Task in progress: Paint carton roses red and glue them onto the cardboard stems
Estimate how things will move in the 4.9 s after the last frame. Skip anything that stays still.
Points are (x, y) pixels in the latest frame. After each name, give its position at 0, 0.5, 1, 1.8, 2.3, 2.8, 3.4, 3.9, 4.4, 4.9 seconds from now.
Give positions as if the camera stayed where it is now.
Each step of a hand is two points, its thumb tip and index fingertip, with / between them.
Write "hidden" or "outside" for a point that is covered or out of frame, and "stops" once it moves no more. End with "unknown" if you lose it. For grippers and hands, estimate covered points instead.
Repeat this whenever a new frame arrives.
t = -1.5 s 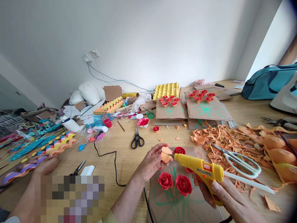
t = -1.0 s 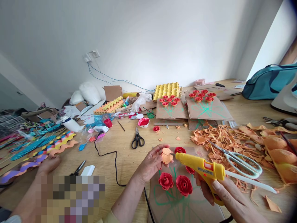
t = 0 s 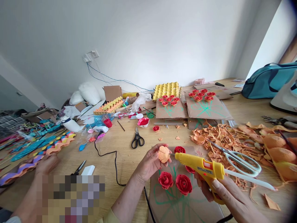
right hand: (209, 182)/(210, 201) (209, 182)/(209, 200) (208, 183)/(208, 201) (209, 184)/(206, 199) (209, 184)/(202, 192) (209, 184)/(203, 195) (209, 182)/(205, 196) (210, 180)/(206, 193) (208, 183)/(204, 194) (207, 184)/(204, 195)

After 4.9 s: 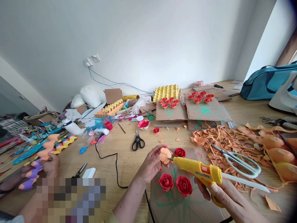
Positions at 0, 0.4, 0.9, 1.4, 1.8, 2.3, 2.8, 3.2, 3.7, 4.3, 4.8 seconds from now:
right hand: (207, 185)/(204, 197) (207, 184)/(205, 198) (208, 186)/(202, 195) (209, 184)/(202, 193) (208, 183)/(202, 193) (209, 186)/(202, 195) (208, 184)/(203, 196) (207, 183)/(205, 197) (207, 184)/(203, 199) (208, 186)/(204, 201) (207, 186)/(198, 191)

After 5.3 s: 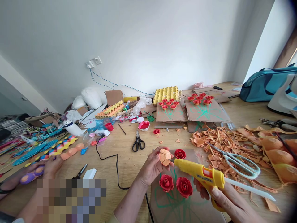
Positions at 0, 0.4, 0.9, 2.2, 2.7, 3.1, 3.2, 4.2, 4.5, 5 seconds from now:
yellow hot glue gun: (205, 175) (205, 175) (206, 173) (208, 174) (217, 167) (218, 168) (218, 168) (218, 168) (217, 168) (219, 163)
red carton rose with orange underside: (165, 157) (166, 158) (168, 159) (165, 156) (172, 162) (175, 167) stops
left hand: (160, 155)/(168, 150) (161, 156)/(168, 151) (163, 159)/(169, 152) (163, 155)/(166, 148) (174, 170)/(178, 157) (177, 174)/(181, 163) (177, 174)/(182, 164) (175, 173)/(180, 165) (176, 174)/(180, 165) (162, 155)/(166, 150)
right hand: (209, 187)/(197, 189) (209, 188)/(197, 188) (210, 186)/(198, 188) (211, 185)/(201, 190) (219, 178)/(204, 185) (219, 179)/(205, 185) (220, 180)/(205, 186) (221, 180)/(205, 186) (221, 180)/(204, 186) (222, 173)/(204, 180)

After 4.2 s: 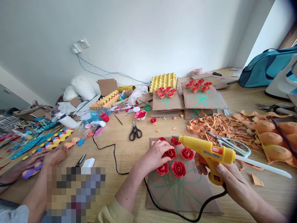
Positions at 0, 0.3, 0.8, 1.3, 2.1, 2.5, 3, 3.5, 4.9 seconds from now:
yellow hot glue gun: (212, 152) (211, 152) (213, 147) (213, 147) (204, 155) stops
left hand: (171, 159)/(175, 151) (171, 159)/(175, 151) (158, 143)/(162, 138) (162, 148)/(168, 138) (161, 141)/(166, 131) (162, 142)/(167, 132) (162, 142)/(167, 132) (162, 142)/(167, 132) (160, 142)/(168, 134)
right hand: (213, 162)/(198, 169) (213, 162)/(198, 168) (215, 157)/(198, 163) (215, 157)/(198, 167) (207, 167)/(197, 171) stops

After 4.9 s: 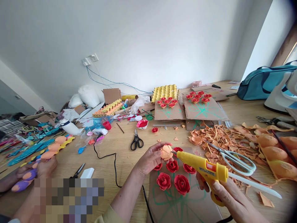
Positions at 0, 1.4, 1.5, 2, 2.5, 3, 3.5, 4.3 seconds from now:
left hand: (163, 153)/(171, 145) (159, 147)/(170, 147) (159, 147)/(169, 147) (159, 147)/(169, 145) (161, 150)/(169, 145) (162, 151)/(169, 145) stops

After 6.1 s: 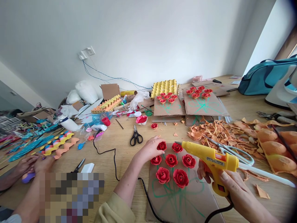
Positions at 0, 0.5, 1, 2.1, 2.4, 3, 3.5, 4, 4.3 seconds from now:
red carton rose with orange underside: (177, 147) (177, 147) (177, 147) (166, 134) (169, 137) (171, 138) stops
left hand: (164, 153)/(167, 143) (164, 154)/(167, 143) (162, 143)/(166, 137) (167, 138)/(168, 129) (167, 139)/(171, 132) (168, 141)/(173, 134) stops

